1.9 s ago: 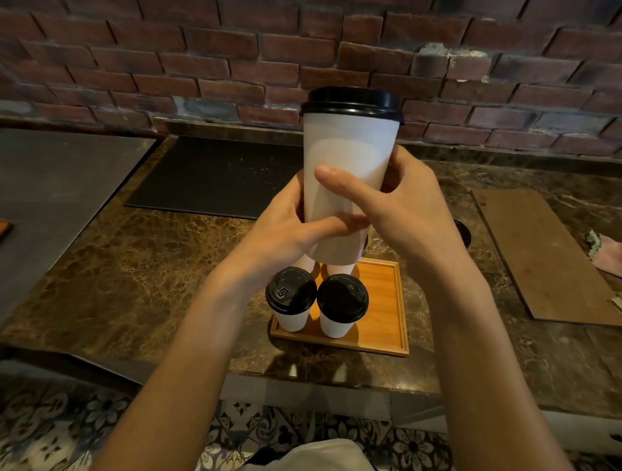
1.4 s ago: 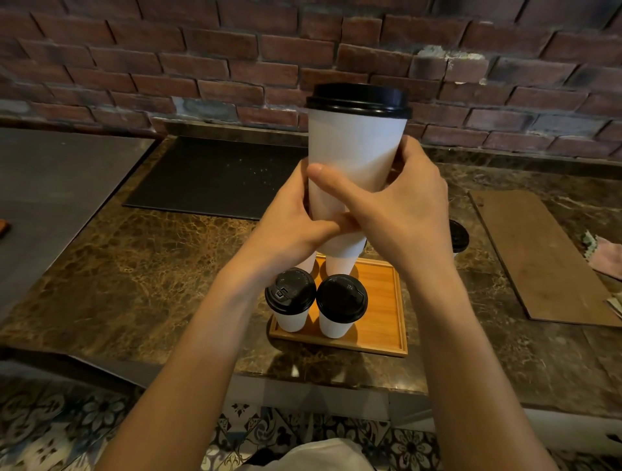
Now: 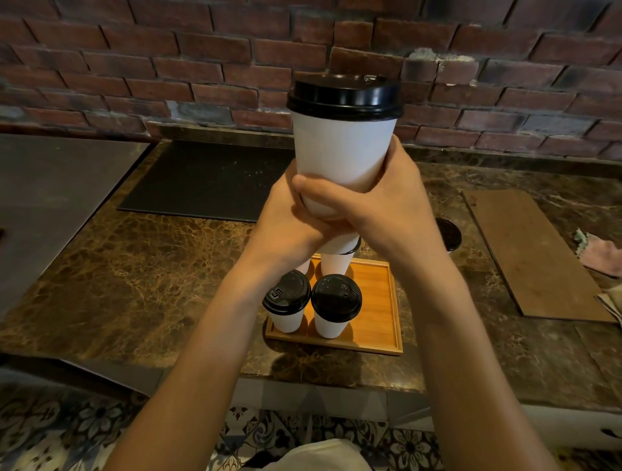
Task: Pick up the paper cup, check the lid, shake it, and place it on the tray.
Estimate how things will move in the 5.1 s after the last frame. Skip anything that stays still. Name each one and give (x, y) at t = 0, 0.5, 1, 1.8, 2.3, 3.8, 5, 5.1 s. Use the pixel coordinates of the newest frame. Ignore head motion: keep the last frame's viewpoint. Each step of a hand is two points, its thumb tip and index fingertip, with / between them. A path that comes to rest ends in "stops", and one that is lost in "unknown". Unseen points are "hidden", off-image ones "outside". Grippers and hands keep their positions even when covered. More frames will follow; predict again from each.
white paper cup with black lid: (341, 157) (339, 154) (337, 160) (333, 171) (335, 167) (338, 162) (338, 166) (335, 172)
left hand: (349, 210)/(340, 167) (344, 204)/(325, 159) (351, 221)/(347, 174) (348, 236)/(349, 187) (343, 208)/(330, 170) (354, 215)/(341, 169) (356, 229)/(342, 172) (356, 233)/(345, 175)
right hand: (297, 178)/(353, 129) (293, 165)/(359, 128) (310, 179)/(343, 137) (308, 193)/(332, 147) (294, 186)/(354, 143) (305, 176)/(349, 128) (325, 189)/(337, 145) (326, 194)/(333, 152)

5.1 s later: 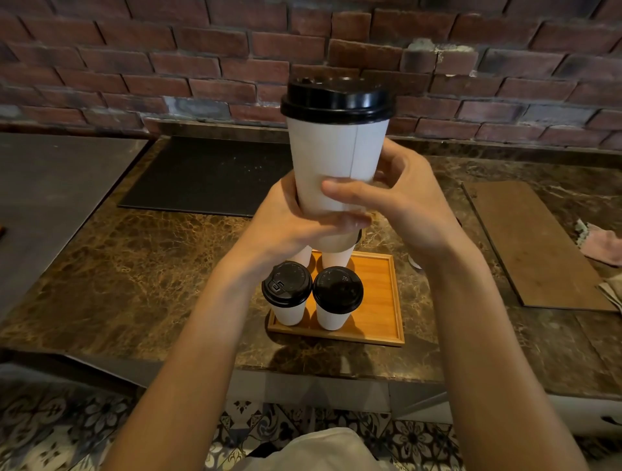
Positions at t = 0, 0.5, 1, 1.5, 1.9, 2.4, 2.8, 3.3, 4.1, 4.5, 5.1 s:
white paper cup with black lid: (335, 161) (322, 147) (321, 153) (329, 142) (325, 167) (320, 156) (325, 153) (334, 151) (332, 160) (335, 161) (340, 161)
left hand: (357, 222)/(345, 164) (342, 200)/(320, 153) (338, 189)/(313, 154) (342, 208)/(324, 156) (343, 232)/(342, 179) (342, 212)/(329, 163) (342, 197)/(321, 157) (354, 209)/(329, 154) (353, 217)/(338, 162) (351, 200)/(324, 161) (357, 217)/(329, 157)
right hand: (326, 182)/(333, 141) (308, 169)/(347, 116) (286, 174)/(356, 119) (301, 159)/(354, 111) (315, 194)/(330, 140) (298, 176)/(339, 119) (289, 172)/(356, 116) (297, 160)/(361, 113) (301, 170)/(341, 123) (294, 169)/(353, 133) (310, 165)/(349, 129)

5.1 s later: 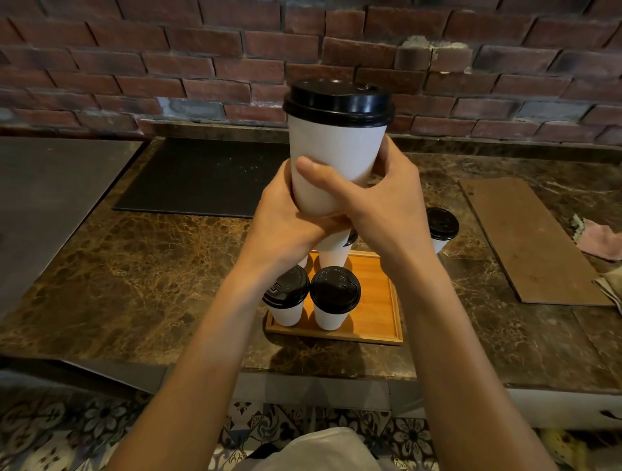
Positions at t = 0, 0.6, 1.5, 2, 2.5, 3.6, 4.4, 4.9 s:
white paper cup with black lid: (333, 160) (333, 184) (331, 168) (343, 166) (338, 191) (335, 178) (339, 181) (338, 172)
left hand: (351, 216)/(322, 156) (347, 243)/(342, 189) (340, 215)/(323, 172) (362, 225)/(339, 173) (350, 241)/(357, 197) (350, 227)/(335, 183) (354, 232)/(354, 190) (366, 223)/(344, 171)
right hand: (303, 165)/(342, 128) (319, 198)/(325, 159) (282, 183)/(351, 136) (309, 168)/(349, 135) (326, 191)/(325, 166) (304, 177)/(348, 148) (328, 182)/(333, 151) (312, 174)/(342, 134)

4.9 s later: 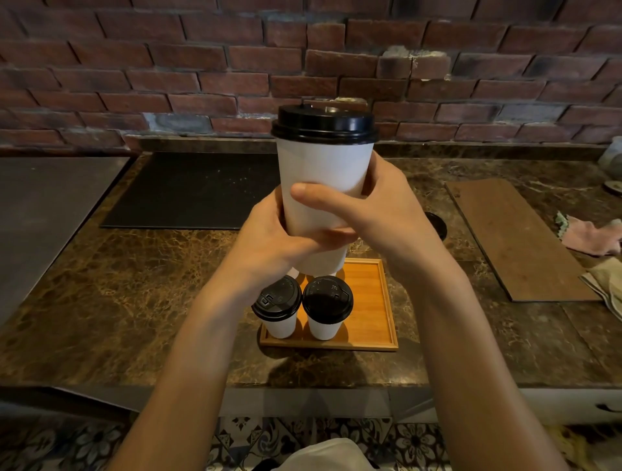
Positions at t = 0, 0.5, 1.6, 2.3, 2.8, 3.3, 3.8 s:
white paper cup with black lid: (323, 185) (322, 187) (392, 217) (379, 273) (371, 262) (372, 254) (371, 257)
left hand: (351, 236)/(328, 185) (341, 241)/(317, 186) (237, 262)/(225, 245) (250, 320)/(242, 301) (255, 322)/(243, 298) (261, 319)/(244, 294) (261, 314)/(244, 301)
right hand: (295, 190)/(323, 149) (290, 189)/(330, 148) (363, 236)/(399, 189) (359, 288)/(383, 254) (354, 277)/(373, 244) (358, 270)/(383, 236) (399, 252)/(444, 245)

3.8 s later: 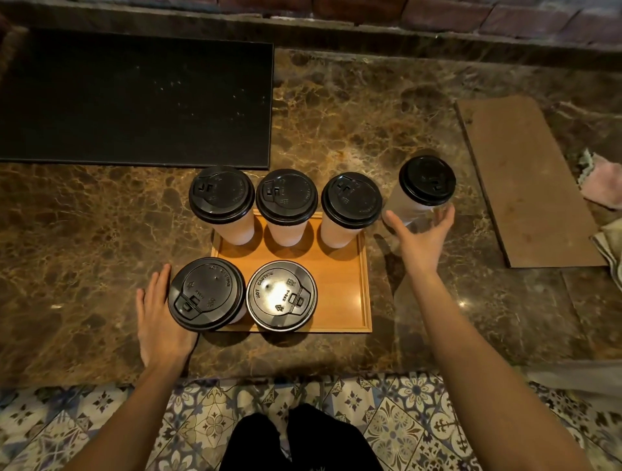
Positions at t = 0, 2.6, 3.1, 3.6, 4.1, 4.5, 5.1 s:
white paper cup with black lid: (420, 191) (169, 337) (181, 337) (150, 258) (212, 316) (191, 262) (173, 264)
left hand: (200, 297)/(179, 275) outside/(53, 312) outside/(150, 290) (229, 466)/(67, 184) outside/(194, 340) outside/(157, 188) outside/(86, 224)

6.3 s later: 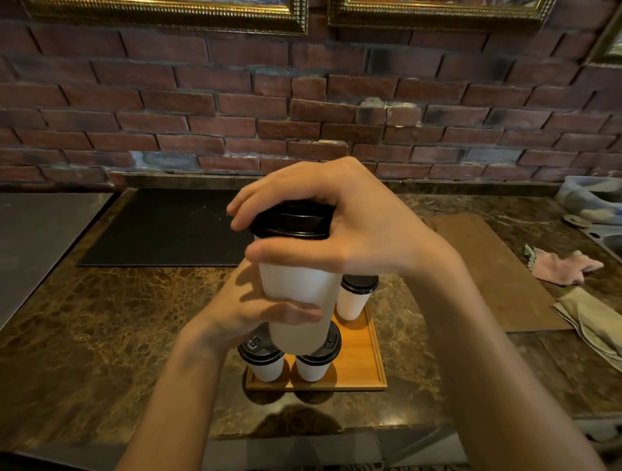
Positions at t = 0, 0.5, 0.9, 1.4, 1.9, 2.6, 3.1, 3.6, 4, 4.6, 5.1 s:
white paper cup with black lid: (299, 275) (293, 264) (297, 260) (297, 240) (311, 239) (321, 228) (319, 236) (317, 218) (322, 221) (323, 228) (318, 222)
left hand: (319, 314)/(324, 238) (322, 302)/(315, 232) (323, 296)/(319, 232) (320, 279)/(321, 219) (332, 258)/(304, 216) (338, 276)/(314, 213) (337, 293)/(340, 245) (342, 268)/(316, 225) (343, 267)/(315, 221) (338, 289)/(327, 241) (332, 280)/(317, 226)
right hand: (253, 230)/(243, 211) (254, 202)/(242, 191) (260, 182)/(249, 181) (354, 247)/(331, 201) (276, 254)/(320, 220) (297, 239)/(326, 200) (311, 248)/(312, 208) (290, 232)/(325, 189) (284, 236)/(334, 192) (304, 249)/(316, 203) (290, 242)/(321, 191)

